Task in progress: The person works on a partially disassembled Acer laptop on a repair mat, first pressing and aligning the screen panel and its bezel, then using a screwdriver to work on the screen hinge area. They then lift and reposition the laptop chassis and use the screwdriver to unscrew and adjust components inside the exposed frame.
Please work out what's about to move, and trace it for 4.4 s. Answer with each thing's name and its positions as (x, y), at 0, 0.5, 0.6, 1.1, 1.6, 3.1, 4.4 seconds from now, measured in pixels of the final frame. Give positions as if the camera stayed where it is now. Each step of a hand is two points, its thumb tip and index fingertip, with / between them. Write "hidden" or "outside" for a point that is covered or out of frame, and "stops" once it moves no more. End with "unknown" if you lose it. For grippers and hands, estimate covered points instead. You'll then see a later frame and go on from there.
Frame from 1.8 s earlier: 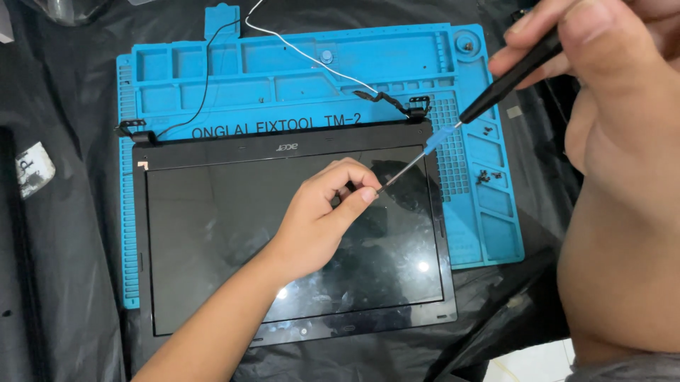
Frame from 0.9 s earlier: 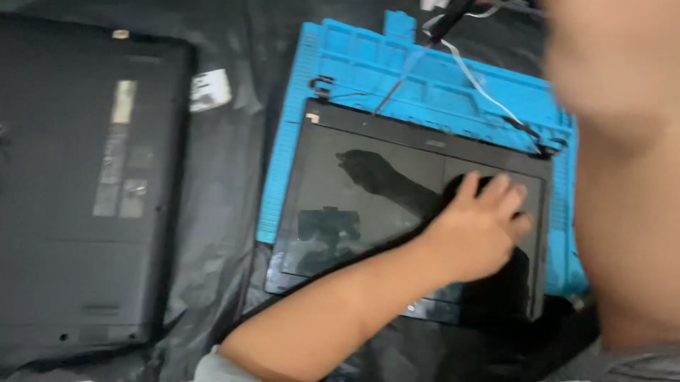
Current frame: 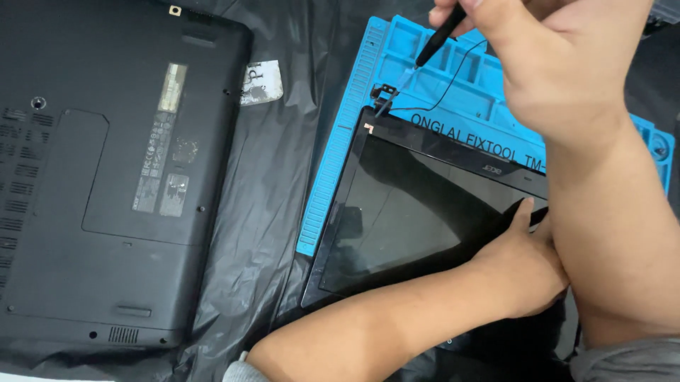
black screwdriver with blue tape: (428, 51) (426, 54) (429, 51) (417, 65) (437, 53) (436, 73) (442, 52)
left hand: (551, 285)/(577, 254) (559, 283)/(582, 254) (559, 283)/(580, 254) (563, 297)/(584, 253) (536, 328)/(510, 280) (381, 173)/(375, 126) (446, 62)/(434, 55)
right hand: outside/(498, 8) outside outside (417, 24)/(455, 28) (455, 13)/(456, 6) (445, 34)/(459, 18) (469, 7)/(474, 10)

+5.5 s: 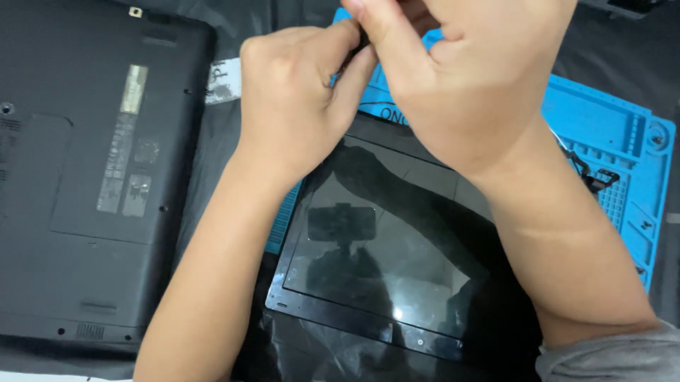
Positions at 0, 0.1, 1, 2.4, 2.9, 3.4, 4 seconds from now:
black screwdriver with blue tape: (360, 40) (362, 39) (360, 30) hidden (610, 267) (429, 308) (248, 169)
left hand: (370, 50)/(355, 50) (374, 47)/(360, 44) (370, 48)/(348, 50) (355, 33)/(353, 27) (390, 277)/(389, 228) (441, 328)/(455, 306) (253, 200)/(257, 174)
right hand: (389, 9)/(383, 11) (392, 16)/(378, 10) (399, 21)/(379, 6) (393, 25)/(393, 27) outside outside (509, 368)/(532, 355)

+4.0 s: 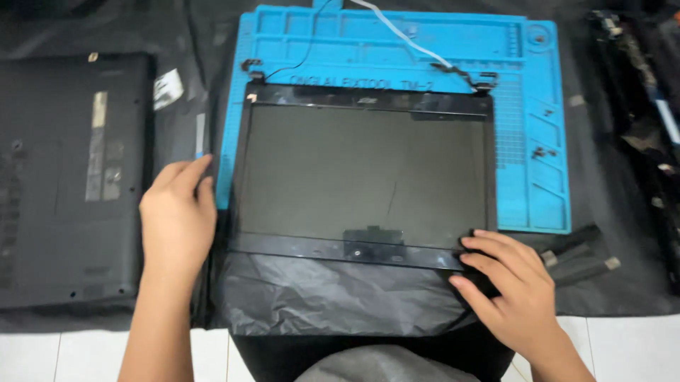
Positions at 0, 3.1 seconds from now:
black screwdriver with blue tape: (200, 159) (231, 191)
open laptop chassis frame: (648, 95) (529, 32)
left hand: (203, 178)/(201, 156) (262, 258)/(234, 215)
right hand: (454, 276)/(467, 258) outside

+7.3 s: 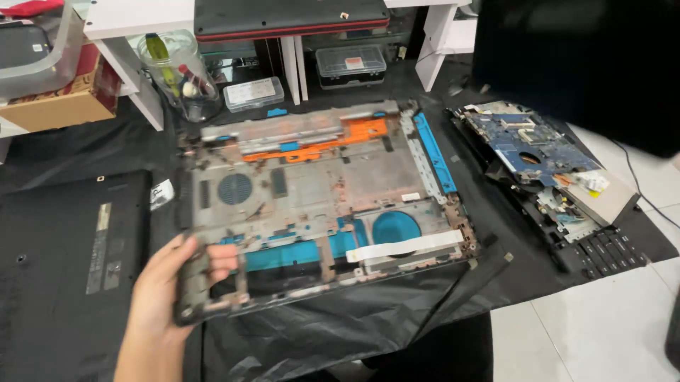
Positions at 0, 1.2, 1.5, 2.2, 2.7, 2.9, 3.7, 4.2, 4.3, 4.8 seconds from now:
Acer laptop screen assembly: hidden (291, 70) (309, 66) (255, 64) (271, 75) (259, 80) (301, 85) (318, 78) (317, 78) (316, 84)
open laptop chassis frame: (324, 207) (339, 189) stops
left hand: (188, 239)/(210, 239) (279, 106)/(266, 103) (253, 93)/(240, 101) (204, 72)/(189, 70) (218, 71)/(202, 61) (195, 76)/(178, 70) (246, 101)/(235, 97) (248, 95)/(228, 89) (248, 90)/(222, 79) (241, 92)/(214, 77)

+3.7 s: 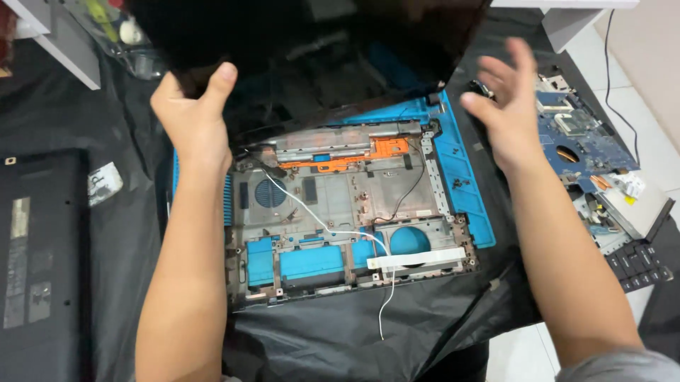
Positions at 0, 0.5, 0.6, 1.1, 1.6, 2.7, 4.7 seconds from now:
Acer laptop screen assembly: (313, 53) (338, 46) (338, 45) (335, 54) (330, 56) (326, 66) (316, 75)
left hand: (232, 71)/(217, 63) (234, 66)/(206, 50) (234, 61)/(196, 33) (224, 62)/(185, 27) (241, 76)/(186, 31) (251, 79)/(209, 41) (185, 76)/(163, 110)
right hand: (465, 103)/(518, 44) (462, 79)/(474, 48) (459, 82)/(470, 53) (451, 83)/(458, 62) (452, 82)/(461, 61) (435, 99)/(448, 79) unknown

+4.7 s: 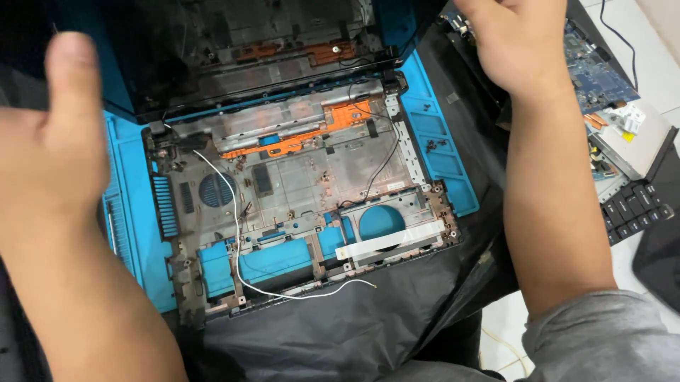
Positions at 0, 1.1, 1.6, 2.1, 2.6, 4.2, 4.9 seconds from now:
black screwdriver with blue tape: (113, 233) (113, 233) (113, 233) (116, 257) (417, 166) (557, 100) (546, 103)
Acer laptop screen assembly: (250, 42) hidden (162, 88) (229, 41) (299, 17) (349, 2) (365, 5)

